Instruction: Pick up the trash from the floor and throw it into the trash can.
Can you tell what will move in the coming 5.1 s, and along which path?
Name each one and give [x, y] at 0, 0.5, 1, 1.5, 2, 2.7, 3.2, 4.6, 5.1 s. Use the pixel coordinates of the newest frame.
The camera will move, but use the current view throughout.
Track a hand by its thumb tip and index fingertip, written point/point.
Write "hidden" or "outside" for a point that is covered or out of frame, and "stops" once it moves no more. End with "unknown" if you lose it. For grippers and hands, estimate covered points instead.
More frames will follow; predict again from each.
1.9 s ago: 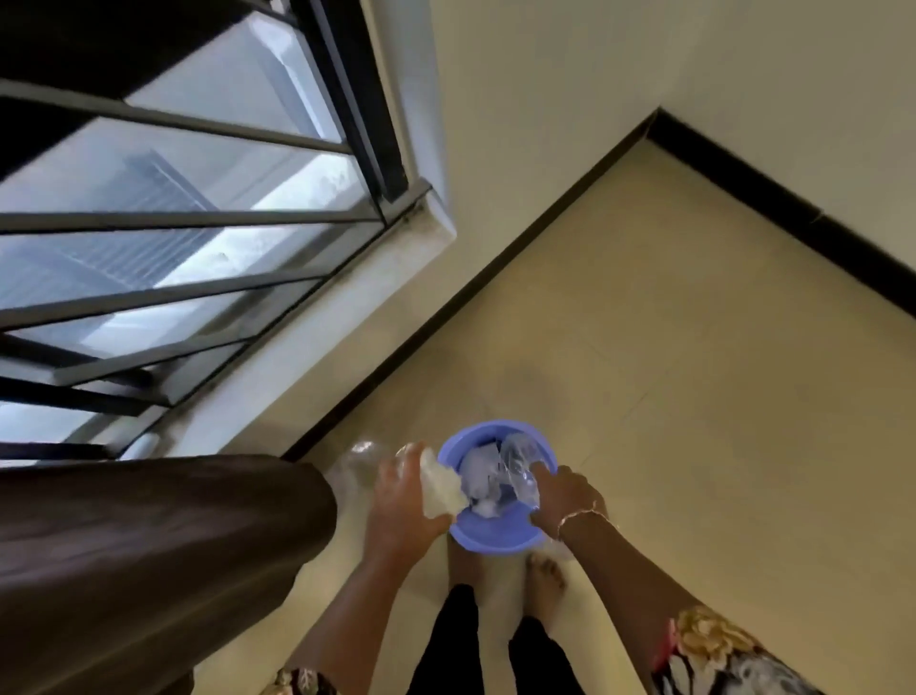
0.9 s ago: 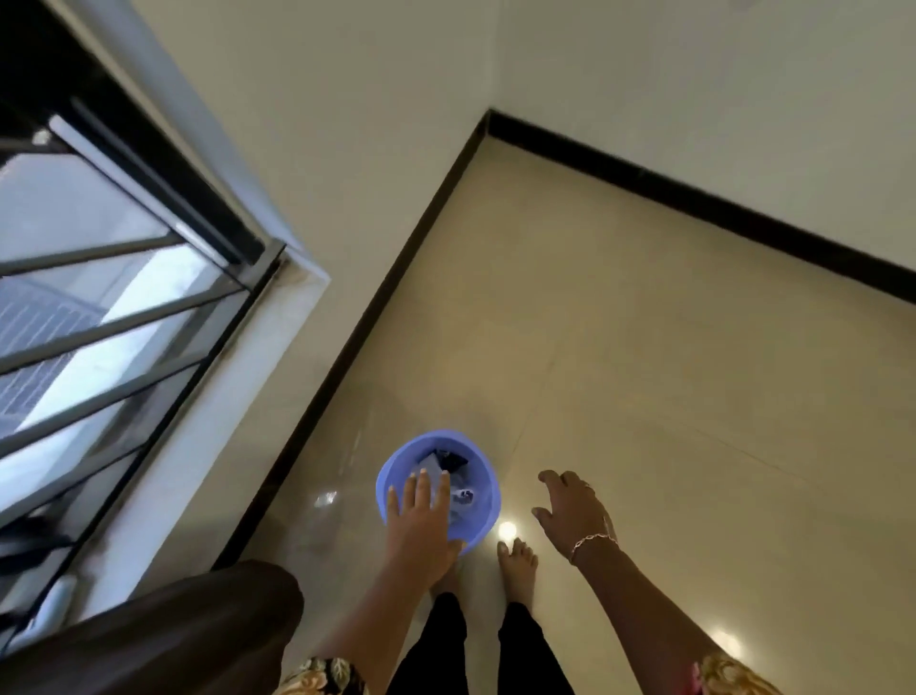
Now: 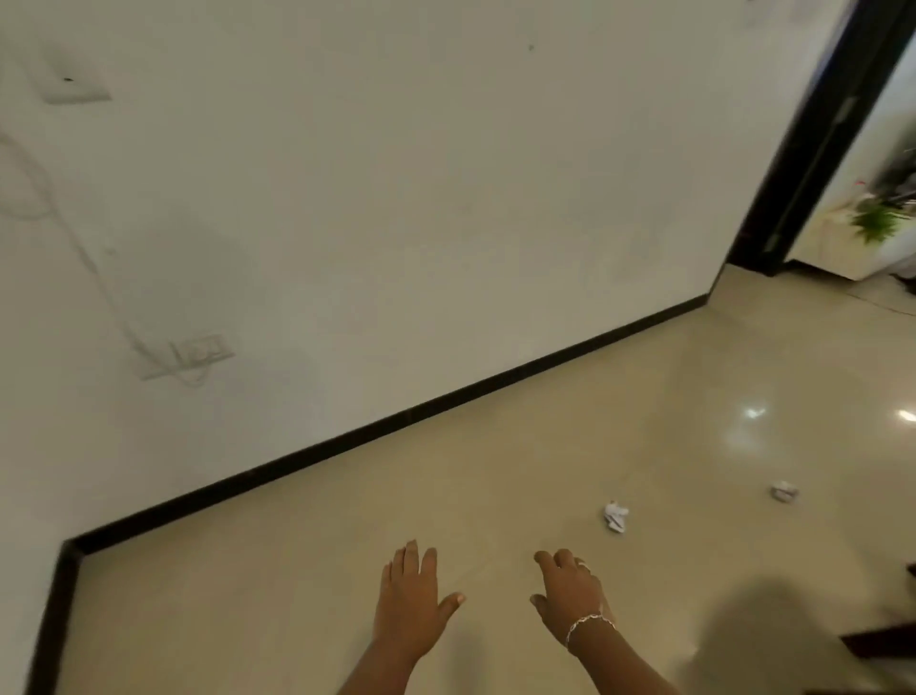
crumpled white paper ball: [615, 517] [615, 517] [615, 517] [615, 517] [615, 517] [621, 504] [730, 465] [821, 468] [835, 447]
crumpled white paper ball: [783, 492] [783, 492] [783, 492] [783, 492] [783, 492] [783, 492] [783, 492] [775, 438] [822, 425]
left hand: [461, 585]/[432, 540] [530, 444]/[516, 418] [598, 391]/[594, 373] [665, 372]/[657, 360] [662, 427]/[643, 434] [656, 444]/[649, 438] [701, 420]/[703, 417] [771, 431]/[782, 435] [809, 415]/[831, 420]
right hand: [530, 589]/[534, 552] [613, 482]/[627, 465] [657, 444]/[673, 439] [701, 420]/[708, 415] [640, 491]/[643, 489] [627, 498]/[630, 500] [728, 458]/[736, 460] [811, 465]/[831, 461] [822, 439]/[843, 438]

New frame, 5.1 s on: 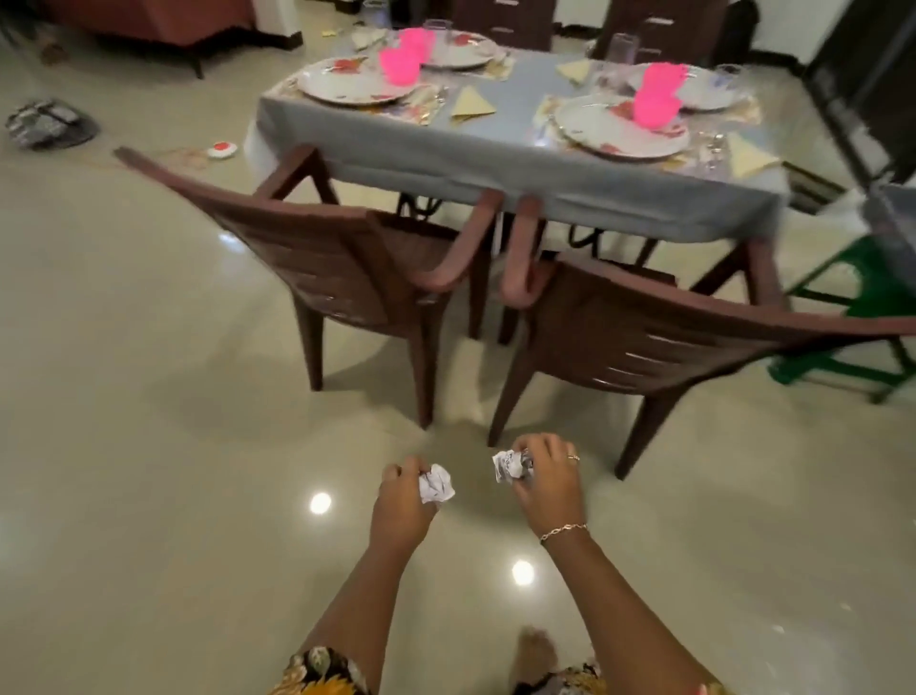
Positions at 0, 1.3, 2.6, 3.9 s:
crumpled white paper ball: [512, 466] outside outside hidden
crumpled white paper ball: [435, 484] outside outside hidden
left hand: [434, 504]/[425, 474] outside outside outside
right hand: [509, 482]/[514, 459] outside outside outside

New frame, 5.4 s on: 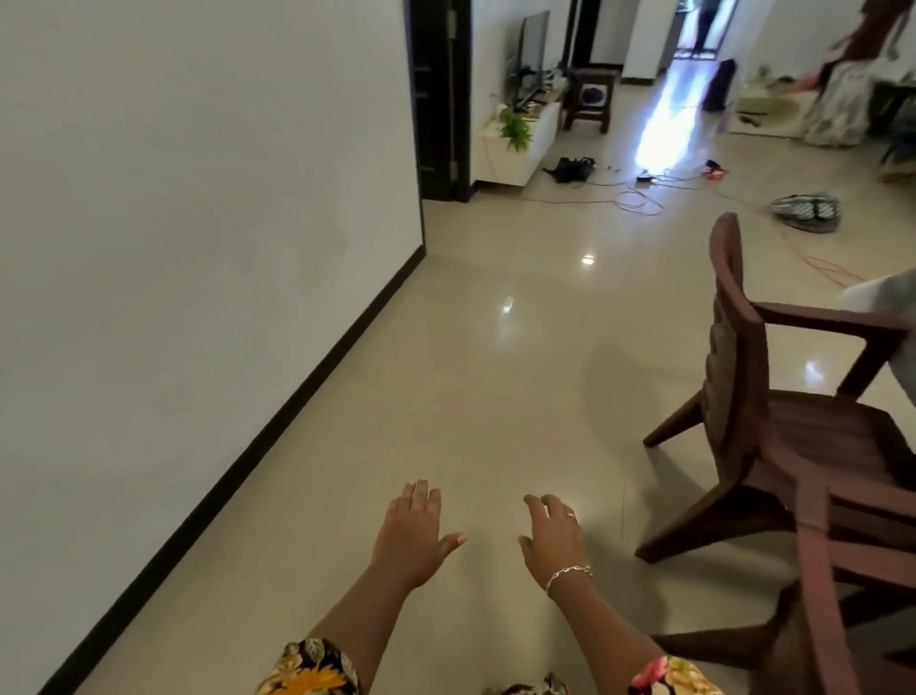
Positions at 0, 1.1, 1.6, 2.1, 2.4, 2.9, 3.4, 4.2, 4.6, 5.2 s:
crumpled clear plastic bag: hidden [831, 431] [831, 431] [831, 431] [831, 431] [831, 431] [831, 431] [836, 408] [888, 355] [859, 258]
left hand: [462, 524]/[435, 478] [582, 225]/[575, 217] [679, 173]/[676, 198] [786, 176]/[781, 198] [843, 179]/[841, 209] outside [896, 365]/[898, 372] [858, 382]/[867, 391] outside [897, 224]/[888, 270]
right hand: [520, 535]/[524, 494] [613, 241]/[619, 233] [697, 224]/[708, 220] [786, 231]/[800, 231] [843, 237]/[859, 241] outside [846, 386]/[865, 397] [834, 408]/[852, 418] [882, 352]/[907, 367] [851, 253]/[874, 264]

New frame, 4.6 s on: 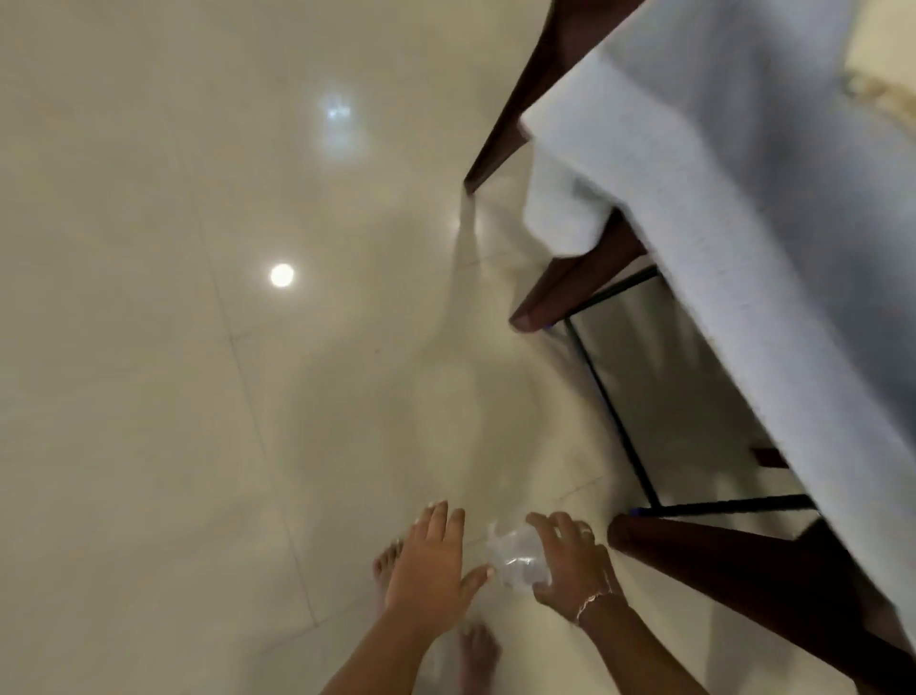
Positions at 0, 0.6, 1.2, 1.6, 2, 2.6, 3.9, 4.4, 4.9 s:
crumpled clear plastic bag: [521, 556] outside hidden hidden hidden hidden outside outside outside
left hand: [498, 561]/[460, 498] outside unknown
right hand: [529, 575]/[524, 509] outside unknown

